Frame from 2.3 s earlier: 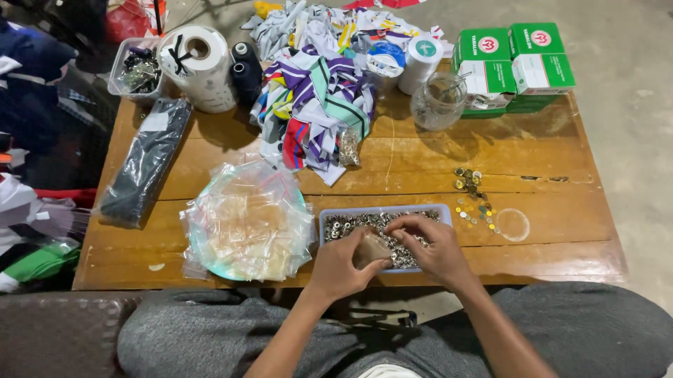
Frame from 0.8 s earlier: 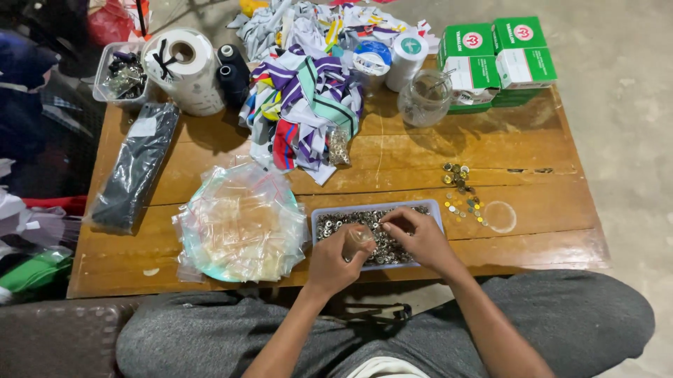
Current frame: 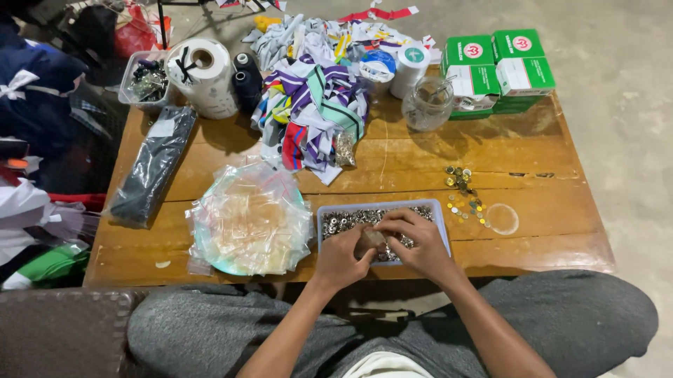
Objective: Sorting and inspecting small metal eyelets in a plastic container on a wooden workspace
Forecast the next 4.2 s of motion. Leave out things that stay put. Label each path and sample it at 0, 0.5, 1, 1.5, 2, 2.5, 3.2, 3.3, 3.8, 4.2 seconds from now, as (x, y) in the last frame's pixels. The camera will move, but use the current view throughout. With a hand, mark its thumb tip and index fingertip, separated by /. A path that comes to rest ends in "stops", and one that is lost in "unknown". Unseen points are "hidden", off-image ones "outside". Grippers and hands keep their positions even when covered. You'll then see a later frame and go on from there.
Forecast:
small clear plastic zip bag: (370, 242) (366, 236) (363, 234) (365, 235) (365, 235) (370, 238) (367, 241) (368, 240) (361, 225) (356, 225)
left hand: (375, 252)/(370, 227) (374, 246)/(372, 227) (376, 240)/(371, 229) (377, 241)/(372, 227) (376, 242)/(373, 227) (374, 248)/(374, 230) (374, 256)/(373, 232) (372, 252)/(371, 233) (371, 243)/(363, 227) (371, 234)/(360, 221)

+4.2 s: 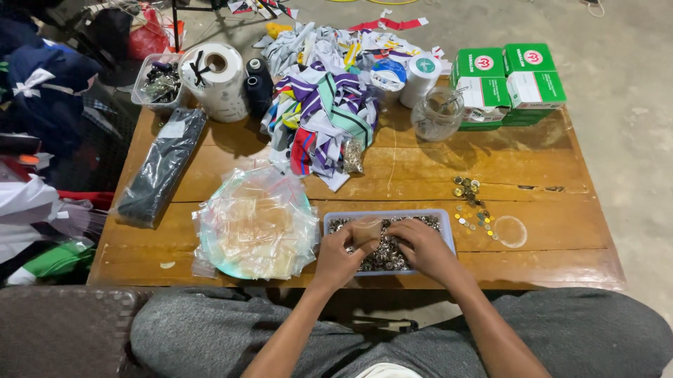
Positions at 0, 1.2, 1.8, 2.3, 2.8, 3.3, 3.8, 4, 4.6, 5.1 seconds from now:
small clear plastic zip bag: (365, 232) (357, 221) (363, 235) (370, 238) (371, 239) (359, 224) (363, 230) (371, 232) stops
left hand: (380, 242)/(369, 229) (375, 240)/(359, 229) (384, 244)/(371, 231) (390, 246)/(375, 234) (381, 253)/(383, 237) (376, 227)/(370, 222) (380, 239)/(374, 223) (387, 243)/(378, 223) (391, 244)/(380, 226) (392, 240)/(387, 225)
right hand: (398, 244)/(386, 234) (392, 243)/(387, 234) (390, 235)/(382, 225) (397, 228)/(391, 223) (395, 229)/(389, 221) (422, 229)/(414, 222) (417, 237)/(410, 233) (413, 231)/(400, 221) (398, 230)/(393, 218) (395, 238)/(393, 225)

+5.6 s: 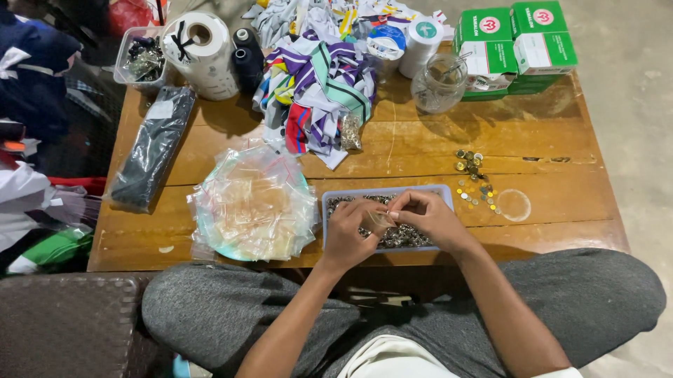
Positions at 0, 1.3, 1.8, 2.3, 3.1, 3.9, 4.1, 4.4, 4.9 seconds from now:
small clear plastic zip bag: (375, 220) (379, 217) (365, 205) (357, 204) (368, 216) stops
left hand: (388, 220)/(387, 212) (394, 234)/(388, 206) (378, 224)/(365, 209) (369, 214)/(356, 211) (379, 219)/(375, 206) stops
right hand: (389, 216)/(392, 212) (392, 214)/(385, 206) (394, 212)/(391, 199) (396, 210)/(392, 205) (405, 206)/(397, 196) (392, 225)/(383, 213) (391, 234)/(381, 222) (394, 211)/(388, 204) (400, 210)/(392, 196)

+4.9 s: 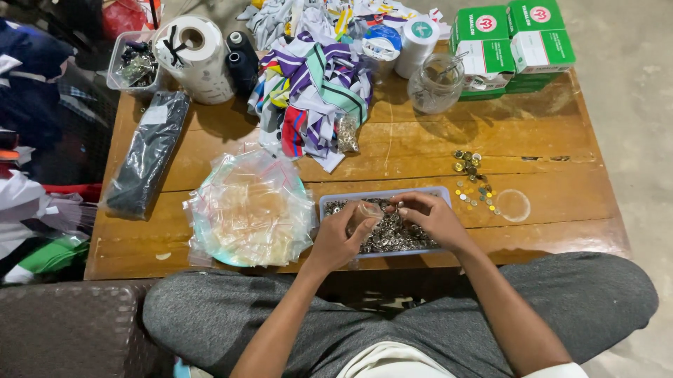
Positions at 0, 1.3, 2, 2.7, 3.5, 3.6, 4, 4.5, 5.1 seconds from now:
left hand: (376, 220)/(375, 208) (376, 224)/(374, 211) (377, 226)/(374, 211) (368, 217)/(362, 209) (365, 224)/(358, 216) (373, 228)/(361, 210) (379, 228)/(366, 213) (377, 230)/(374, 211) (377, 235)/(371, 213)
right hand: (398, 213)/(390, 199) (403, 209)/(390, 197) (394, 206)/(388, 201) (400, 229)/(395, 221) (394, 229)/(392, 223) (396, 230)/(390, 222) (395, 215)/(386, 203) (401, 209)/(390, 199) (400, 216)/(395, 208)

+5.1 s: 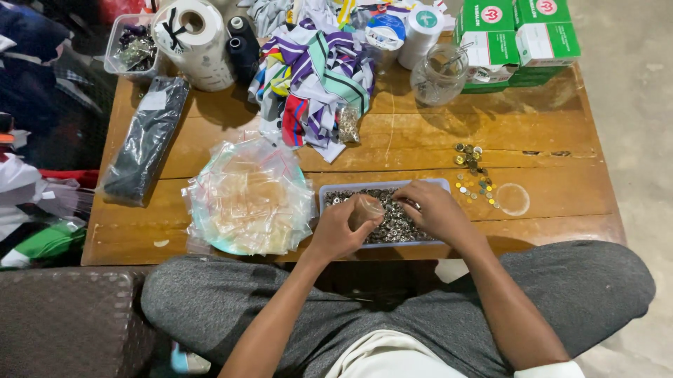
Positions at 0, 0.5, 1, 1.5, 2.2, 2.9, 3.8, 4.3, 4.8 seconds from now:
left hand: (378, 224)/(373, 202) (378, 222)/(373, 202) (377, 221)/(371, 202) (381, 221)/(372, 202) (381, 219)/(369, 204) (382, 224)/(372, 200) (375, 225)/(368, 203) (378, 218)/(365, 190) (372, 214)/(364, 187)
right hand: (401, 207)/(396, 199) (402, 205)/(397, 199) (404, 200)/(400, 194) (403, 206)/(400, 201) (402, 206)/(401, 200) (384, 229)/(380, 219) (387, 201)/(378, 199) (378, 232)/(375, 222) (394, 214)/(395, 200)

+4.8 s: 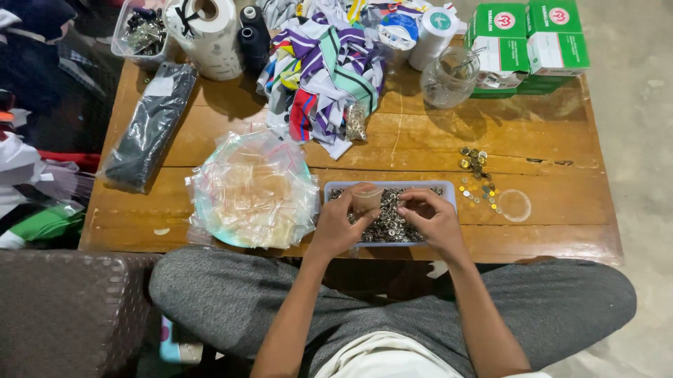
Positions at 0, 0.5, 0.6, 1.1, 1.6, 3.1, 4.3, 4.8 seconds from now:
small clear plastic zip bag: (365, 200) (371, 205) (371, 207) (371, 209) (373, 212) stops
left hand: (379, 212)/(372, 185) (385, 218)/(379, 189) (382, 222)/(379, 190) (381, 220)/(380, 191) (381, 224)/(380, 195) (387, 223)/(386, 214) (381, 223)/(381, 205) (388, 226)/(383, 203)
right hand: (399, 214)/(402, 200) (395, 213)/(393, 201) (397, 212)/(396, 200) (396, 211)/(389, 203) (395, 214)/(390, 204) (388, 218)/(390, 215) (399, 207)/(398, 201) (396, 212)/(387, 204)

